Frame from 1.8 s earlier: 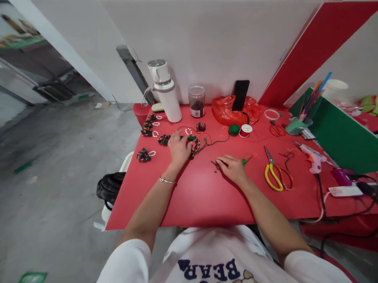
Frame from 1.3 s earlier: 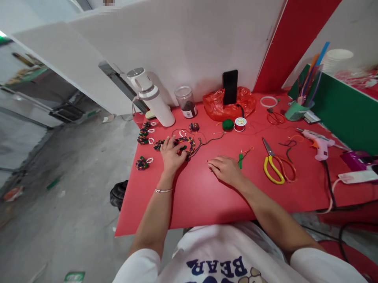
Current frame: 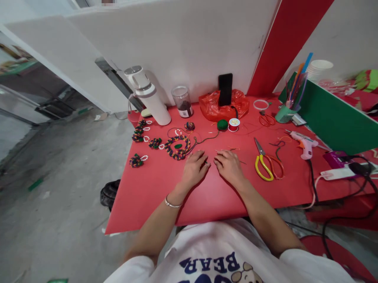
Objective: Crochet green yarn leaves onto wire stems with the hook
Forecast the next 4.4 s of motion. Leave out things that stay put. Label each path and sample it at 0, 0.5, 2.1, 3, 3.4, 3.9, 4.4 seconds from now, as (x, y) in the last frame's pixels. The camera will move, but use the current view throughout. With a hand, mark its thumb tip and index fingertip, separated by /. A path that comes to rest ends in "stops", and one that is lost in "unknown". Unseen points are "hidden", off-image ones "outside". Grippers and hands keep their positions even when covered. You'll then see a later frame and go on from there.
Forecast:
green yarn ball: (222, 125) (222, 125) (206, 132) (211, 123) (205, 123) stops
green yarn working strand: (197, 142) (197, 142) hidden (185, 142) (188, 142) (196, 152) (202, 172)
right hand: (215, 160)/(213, 159) (214, 160)/(211, 160) (205, 137)/(202, 127) (209, 127)/(208, 117) (203, 130)/(199, 127) (203, 146)/(195, 143) (203, 129)/(200, 129)

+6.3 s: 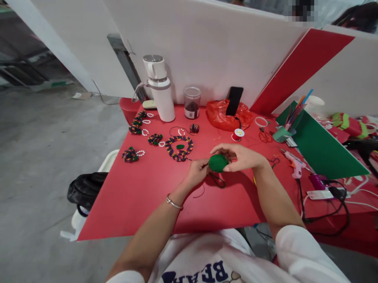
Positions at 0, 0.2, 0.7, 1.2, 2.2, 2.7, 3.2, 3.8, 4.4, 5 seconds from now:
green yarn ball: (218, 163) (214, 128) (210, 125) stops
green yarn working strand: (214, 175) (214, 172) (204, 163) (214, 162) (210, 163) (210, 161) (207, 160) (212, 164) (211, 162) (207, 164)
left hand: (212, 165)/(216, 166) (211, 166)/(217, 168) (203, 153)/(203, 153) (210, 165)/(209, 167) (212, 162)/(208, 166) (213, 161)/(210, 165) (207, 158)/(204, 161) (213, 163)/(210, 167) (209, 160)/(210, 162) (206, 163)/(208, 168)
right hand: (224, 167)/(212, 151) (215, 135)/(213, 125) (213, 143)/(210, 139) (221, 158)/(219, 162) (213, 166)/(209, 167) (210, 163)/(204, 155) (209, 165)/(203, 157) (211, 161)/(210, 168) (213, 162)/(210, 154) (208, 165)/(206, 164)

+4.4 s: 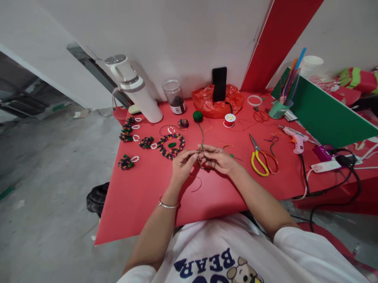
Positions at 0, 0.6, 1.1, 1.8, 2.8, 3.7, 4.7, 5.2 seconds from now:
green-handled crochet hook: (231, 156) (231, 156) (231, 156) (231, 156) hidden (219, 142) (210, 155) (209, 157)
left hand: (197, 154)/(199, 155) (196, 157)/(199, 161) (199, 156)/(201, 158) (204, 155)/(203, 154) (198, 152)/(197, 155) (197, 151)/(197, 154) (193, 147)/(194, 154) (198, 152)/(200, 152)
right hand: (202, 155)/(198, 147) (200, 158)/(198, 158) (201, 154)/(197, 155) (204, 152)/(202, 156) (219, 148)/(220, 147) (223, 139)/(221, 140) (204, 155)/(197, 152) (202, 156)/(197, 153)

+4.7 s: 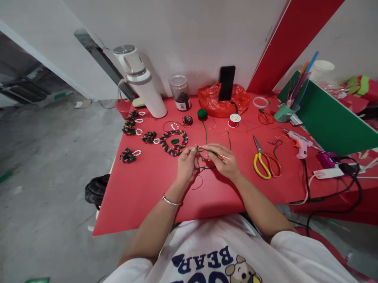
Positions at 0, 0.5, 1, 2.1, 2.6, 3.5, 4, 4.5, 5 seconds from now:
green-handled crochet hook: (215, 154) (215, 156) (214, 152) (216, 148) (214, 154) (222, 153) (220, 154) (227, 152) (229, 150)
left hand: (197, 145)/(198, 152) (202, 151)/(203, 150) (200, 149)/(199, 151) (203, 151)/(203, 155) (201, 151)/(199, 154) (198, 154)/(198, 160) (198, 151)/(199, 148) (201, 150)/(201, 150) (185, 147)/(185, 142)
right hand: (209, 154)/(202, 150) (207, 155)/(202, 151) (208, 151)/(202, 149) (203, 157)/(202, 142) (205, 161)/(202, 147) (213, 145)/(204, 145) (207, 149)/(202, 147) (216, 144)/(211, 145) (221, 141)/(213, 144)

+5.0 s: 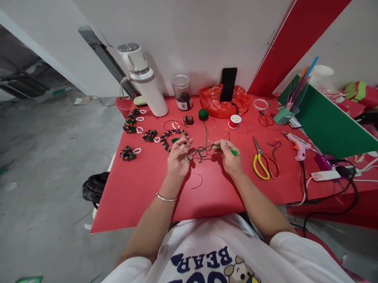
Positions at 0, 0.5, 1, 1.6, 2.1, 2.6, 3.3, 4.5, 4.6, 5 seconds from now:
green-handled crochet hook: (229, 150) (222, 159) (222, 159) (219, 163) (219, 162) (221, 160) (212, 163) (220, 157) (221, 157) (224, 159)
left hand: (186, 146)/(186, 141) (194, 147)/(193, 156) (204, 151)/(203, 143) (202, 151)/(199, 154) (203, 151)/(202, 153) (204, 152)/(200, 139) (202, 151)/(193, 135) (197, 155)/(197, 141) (197, 155)/(197, 142) (197, 158)/(199, 146)
right hand: (221, 141)/(214, 144) (211, 152)/(204, 155) (210, 152)/(205, 154) (207, 157)/(202, 152) (208, 157)/(202, 155) (210, 155)/(202, 154) (204, 157)/(198, 153) (208, 161)/(204, 155) (209, 161)/(205, 156) (210, 163)/(206, 159)

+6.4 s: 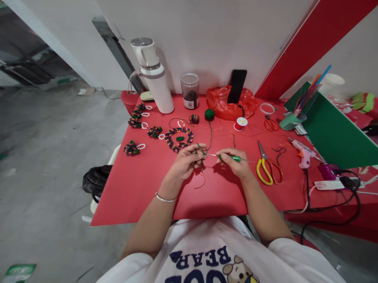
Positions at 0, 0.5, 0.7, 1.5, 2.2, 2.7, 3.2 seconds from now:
green-handled crochet hook: (232, 158) (232, 158) (232, 158) (232, 158) (228, 161) (216, 165) (227, 161)
left hand: (205, 156)/(205, 146) (206, 156)/(206, 147) (206, 156)/(206, 147) (207, 156)/(206, 152) (209, 157)/(208, 145) (207, 153)/(201, 135) (204, 158)/(206, 145)
right hand: (221, 155)/(215, 155) (219, 156)/(215, 156) (219, 156)/(215, 156) (220, 154)/(215, 155) (215, 158)/(210, 158) (208, 160)/(202, 153) (213, 163)/(209, 157)

